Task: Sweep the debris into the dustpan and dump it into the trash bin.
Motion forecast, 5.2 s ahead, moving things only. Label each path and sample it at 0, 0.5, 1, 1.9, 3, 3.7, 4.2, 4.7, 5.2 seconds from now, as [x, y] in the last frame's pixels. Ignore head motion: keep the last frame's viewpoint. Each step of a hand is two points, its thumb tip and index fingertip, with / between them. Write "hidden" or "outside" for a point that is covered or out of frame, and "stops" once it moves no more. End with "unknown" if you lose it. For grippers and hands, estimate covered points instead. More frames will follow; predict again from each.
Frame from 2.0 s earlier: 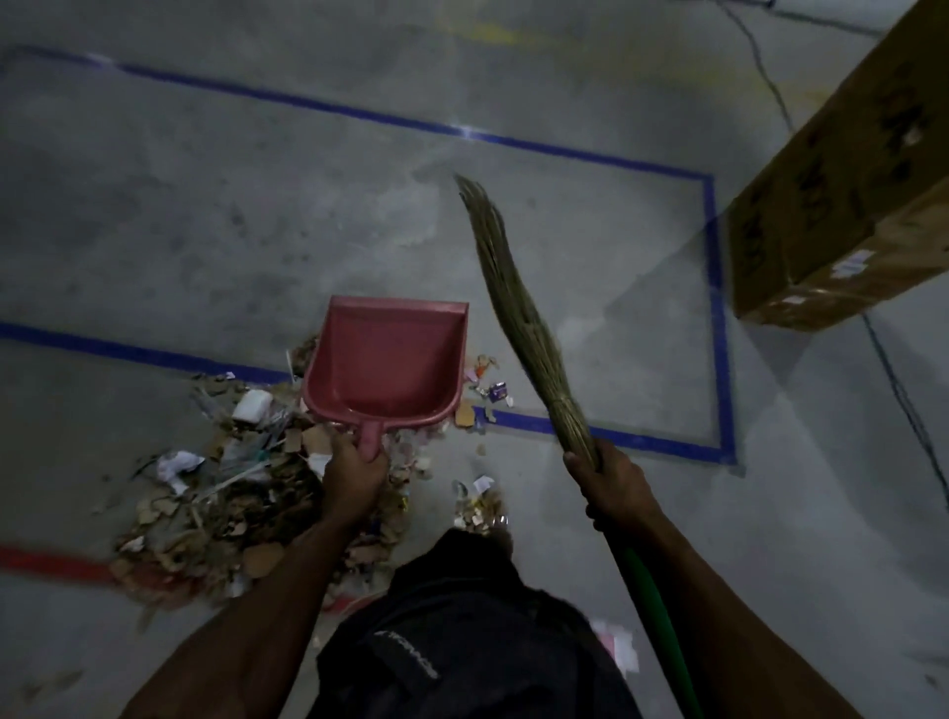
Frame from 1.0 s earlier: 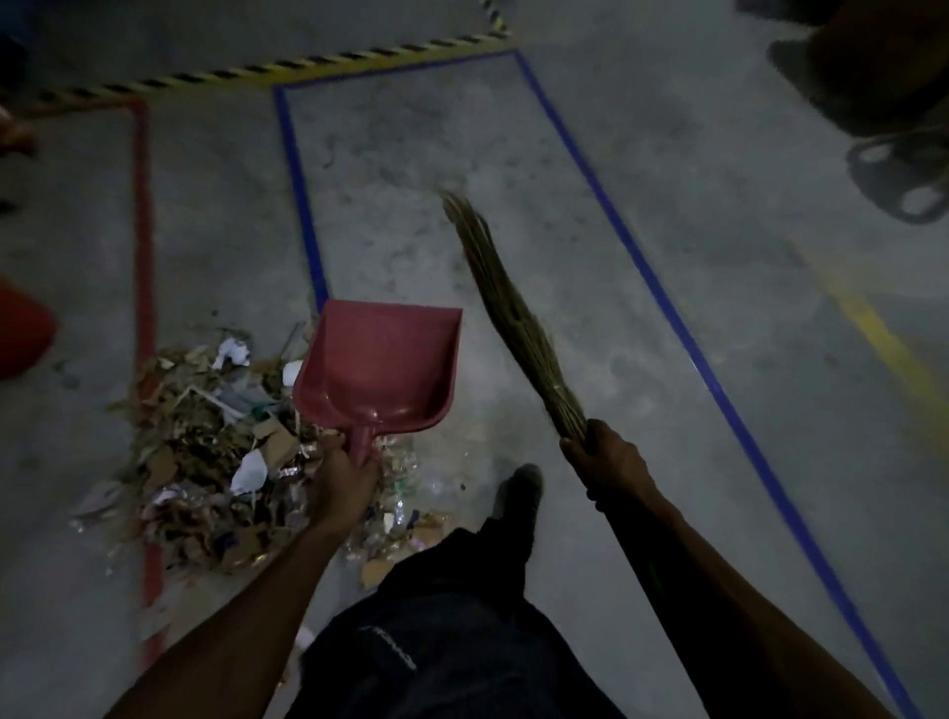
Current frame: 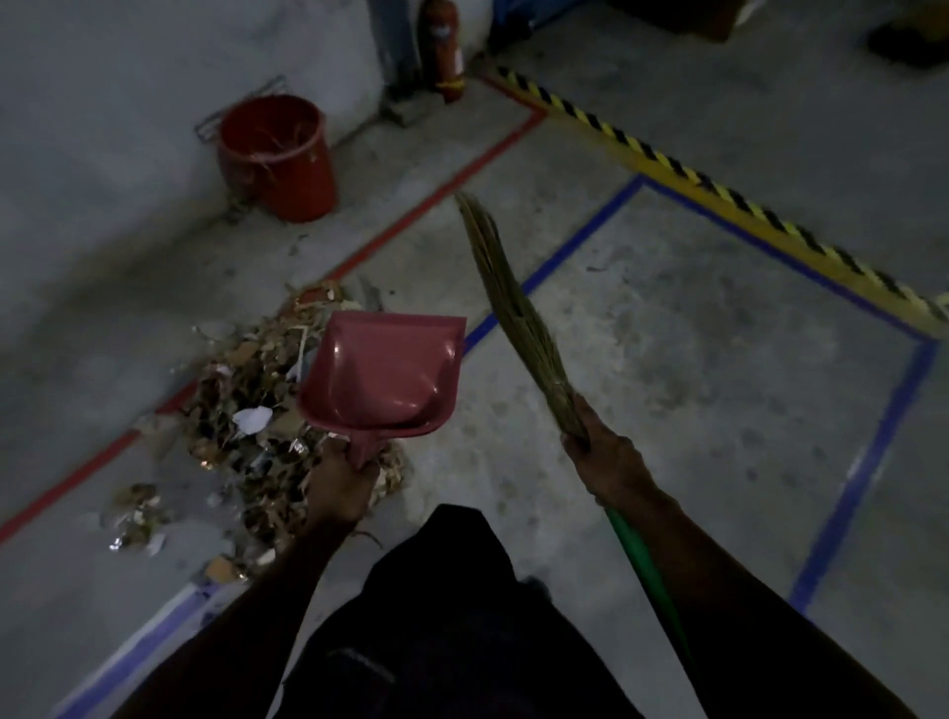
red plastic dustpan: [384, 375] [360, 276] [291, 246] [380, 252] [456, 316] [427, 347] [390, 361] [383, 368] [369, 367]
grass broom with green handle: [569, 418] [503, 242] [380, 158] [348, 166] [396, 270] [383, 288] [314, 308] [337, 326] [283, 302]
left hand: [372, 467]/[351, 450] [385, 336]/[363, 336] [350, 283]/[333, 287] [442, 238]/[443, 248] [489, 297]/[492, 303] [451, 331]/[454, 344] [407, 346]/[408, 359] [398, 355]/[400, 367] [379, 361]/[382, 372]
right hand: [562, 433]/[580, 391] [502, 251]/[501, 226] [387, 161]/[370, 147] [360, 156]/[330, 164] [404, 265]/[384, 273] [391, 283]/[370, 290] [320, 307]/[297, 310] [344, 317]/[335, 320] [291, 301]/[276, 303]

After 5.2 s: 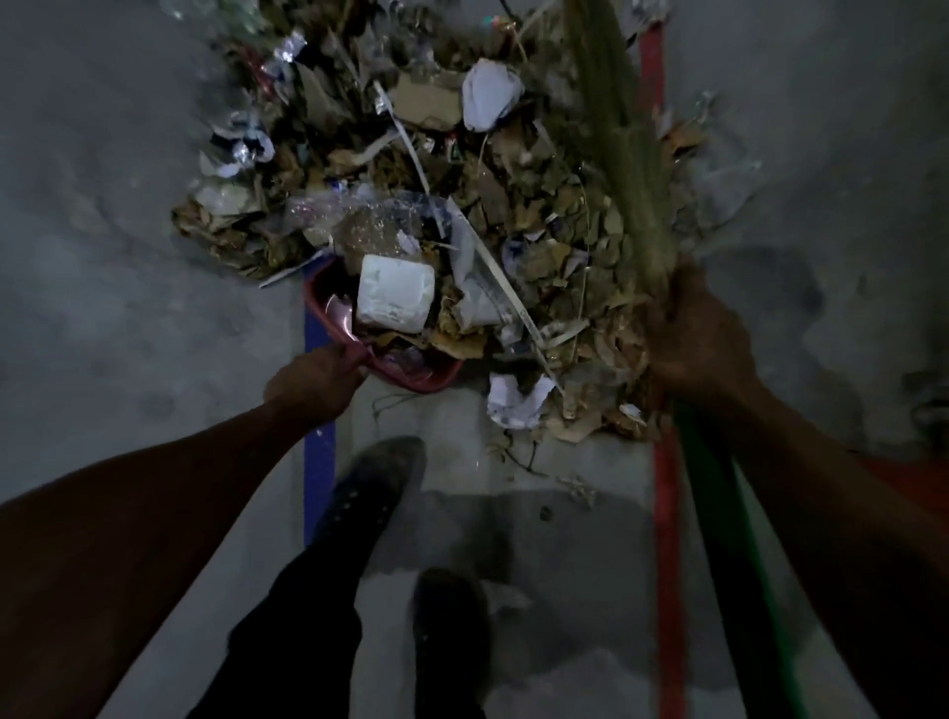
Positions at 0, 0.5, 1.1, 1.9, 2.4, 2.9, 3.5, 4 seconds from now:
red plastic dustpan: [383, 335] [398, 289] [402, 281] [395, 279] [396, 278] [385, 281] [378, 280] [389, 351]
grass broom with green handle: [655, 274] [603, 262] [671, 222] [603, 236] [535, 275] [551, 283] [527, 320] [647, 465]
left hand: [366, 363]/[356, 351] [385, 300]/[375, 289] [381, 296]/[361, 299] [358, 289]/[342, 279] [356, 282]/[343, 275] [357, 288]/[338, 273] [343, 285]/[329, 271] [335, 374]/[316, 361]
right hand: [641, 291]/[670, 264] [605, 288]/[623, 283] [651, 247]/[672, 242] [600, 249]/[607, 242] [530, 297]/[549, 282] [542, 305]/[559, 289] [515, 345]/[545, 310] [618, 509]/[693, 434]

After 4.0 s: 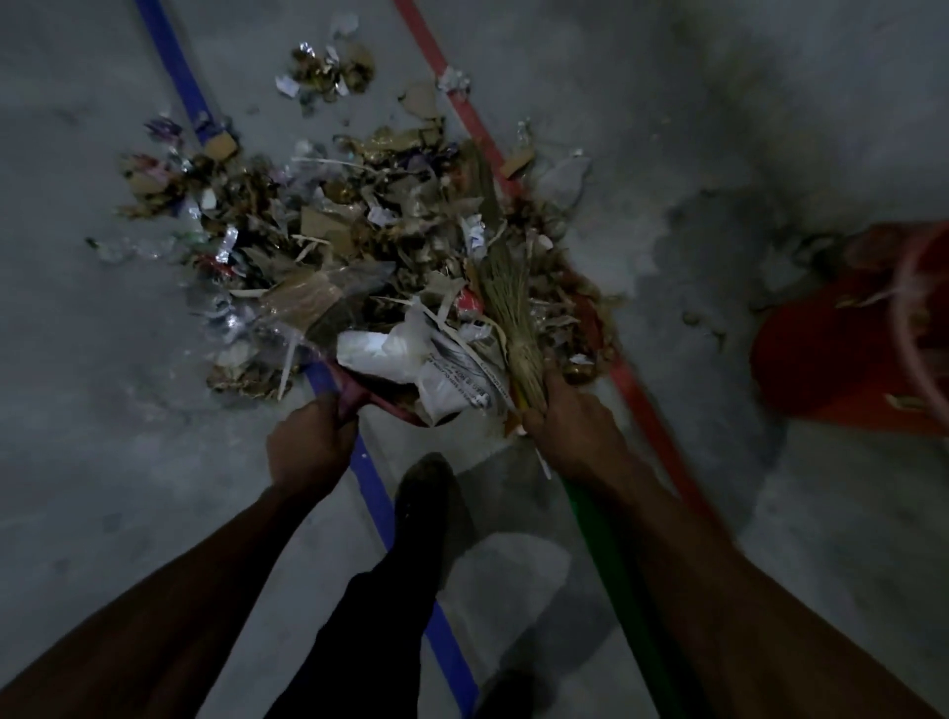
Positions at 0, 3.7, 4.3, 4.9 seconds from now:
red plastic dustpan: [374, 390] hidden hidden outside
grass broom with green handle: [529, 378] outside outside outside
right hand: [521, 406]/[549, 350] outside unknown

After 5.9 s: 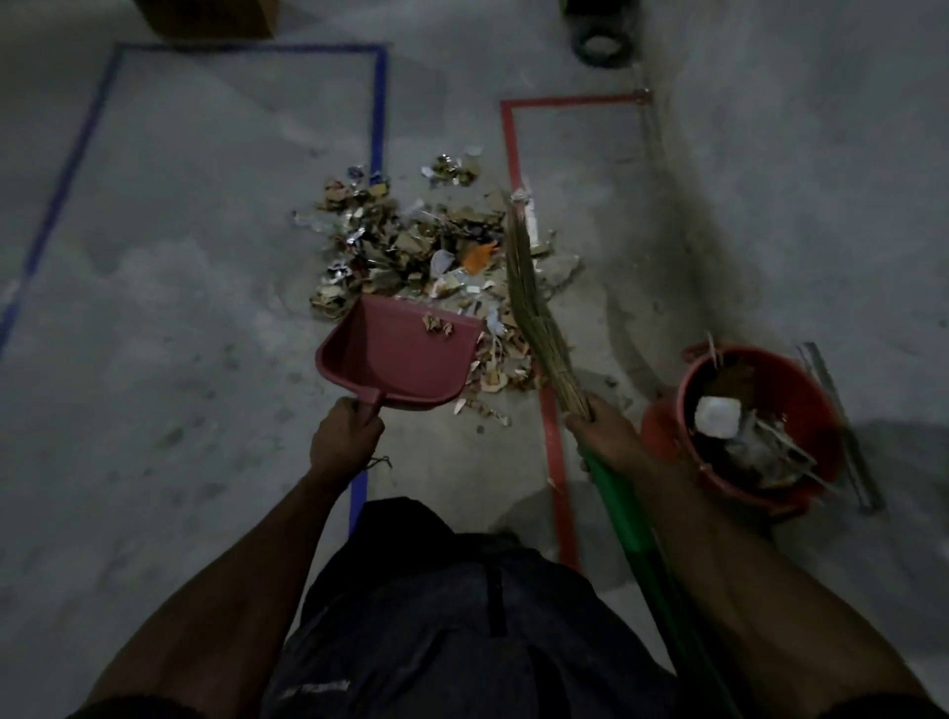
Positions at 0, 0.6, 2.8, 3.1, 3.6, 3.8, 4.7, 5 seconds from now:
red plastic dustpan: [400, 353] [372, 260] [467, 307] [460, 307] [446, 308] [441, 308] [402, 304] [392, 300]
grass broom with green handle: [568, 393] [474, 327] hidden [532, 367] [520, 386] [509, 443] [474, 391] [459, 335]
left hand: [375, 422]/[365, 426] [338, 304]/[327, 293] [447, 336]/[443, 338] unknown
right hand: [568, 414]/[566, 400] [460, 339]/[476, 332] unknown

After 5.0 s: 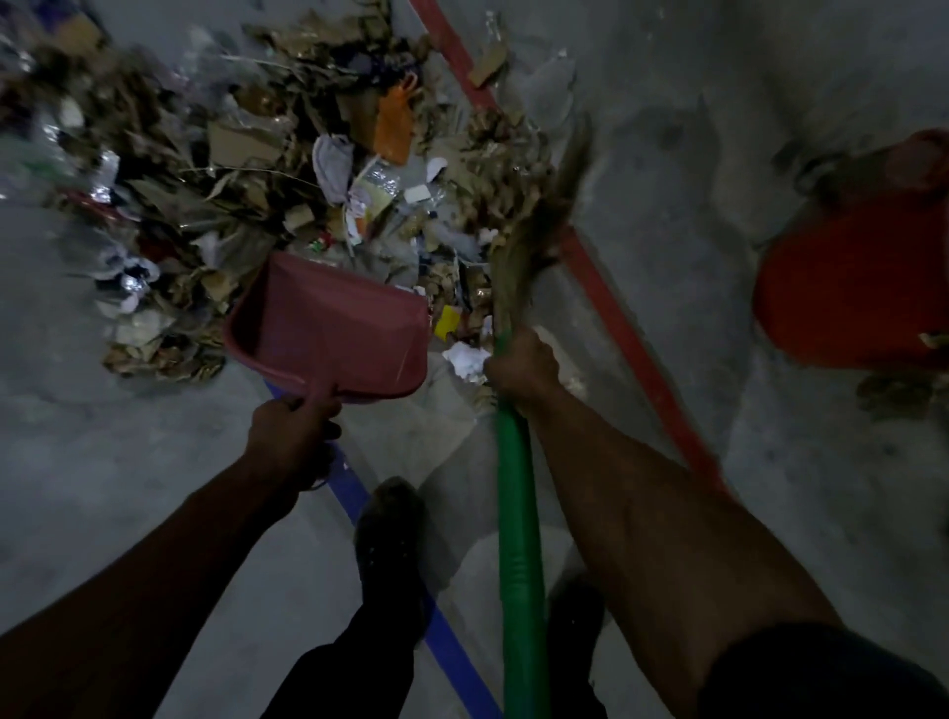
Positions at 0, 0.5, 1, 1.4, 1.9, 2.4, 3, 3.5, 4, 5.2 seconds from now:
red plastic dustpan: [329, 331] [308, 336] [319, 408] [257, 472] [186, 406] [131, 387] [5, 376] outside [41, 504] [103, 336]
grass broom with green handle: [507, 326] [580, 379] [477, 454] [568, 598] [370, 423] [343, 386] [300, 339] [147, 295] [193, 334] [266, 170]
left hand: [338, 395]/[335, 413] [316, 394]/[319, 429] [317, 501]/[313, 510] [278, 537]/[264, 562] [175, 452]/[168, 490] [119, 443]/[121, 480] outside outside [58, 581]/[53, 601] [84, 393]/[79, 412]
right hand: [475, 350]/[500, 338] [557, 437]/[569, 397] [449, 509]/[459, 476] [521, 641]/[541, 612] [334, 459]/[363, 440] [302, 443]/[359, 390] [279, 419]/[321, 355] [147, 352]/[169, 331] [174, 364]/[213, 345] [271, 188]/[290, 173]

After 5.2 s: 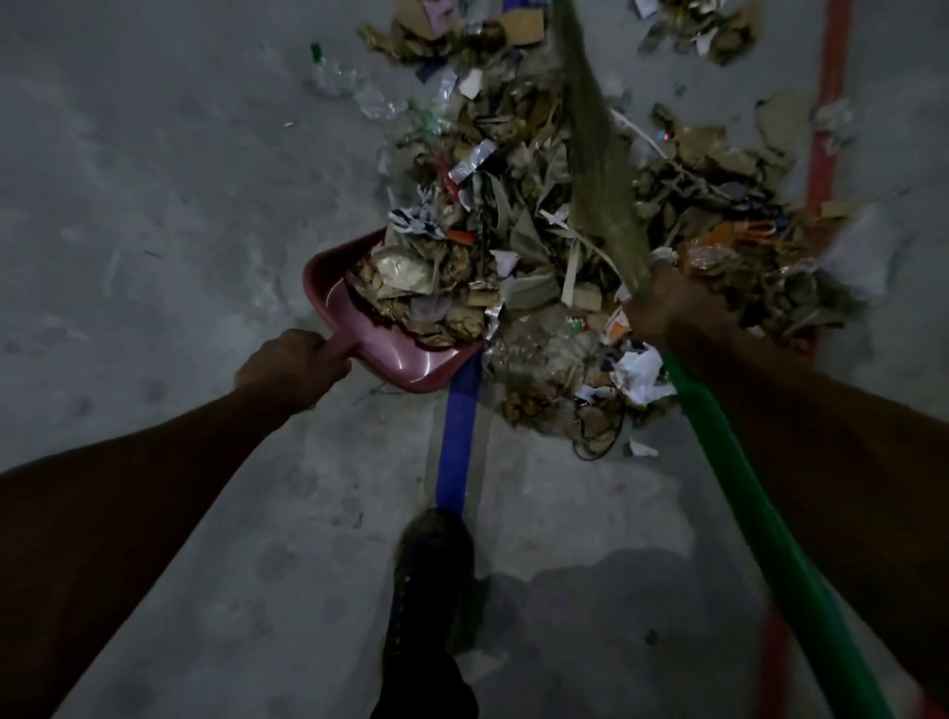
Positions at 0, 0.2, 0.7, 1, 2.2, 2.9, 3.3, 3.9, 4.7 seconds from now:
red plastic dustpan: [393, 314] [400, 307] [406, 294] [422, 284] [445, 314] [419, 439] hidden hidden hidden
grass broom with green handle: [638, 279] [601, 303] [714, 260] [638, 295] [569, 385] outside hidden hidden hidden
left hand: [347, 355]/[329, 365] [365, 351]/[346, 360] [362, 349]/[351, 347] [379, 325]/[371, 324] [413, 363]/[403, 357] [356, 617]/[348, 574] unknown
right hand: [634, 301]/[651, 291] [609, 328]/[622, 303] [698, 302]/[717, 274] [632, 333]/[647, 311] [564, 429]/[587, 372] outside unknown

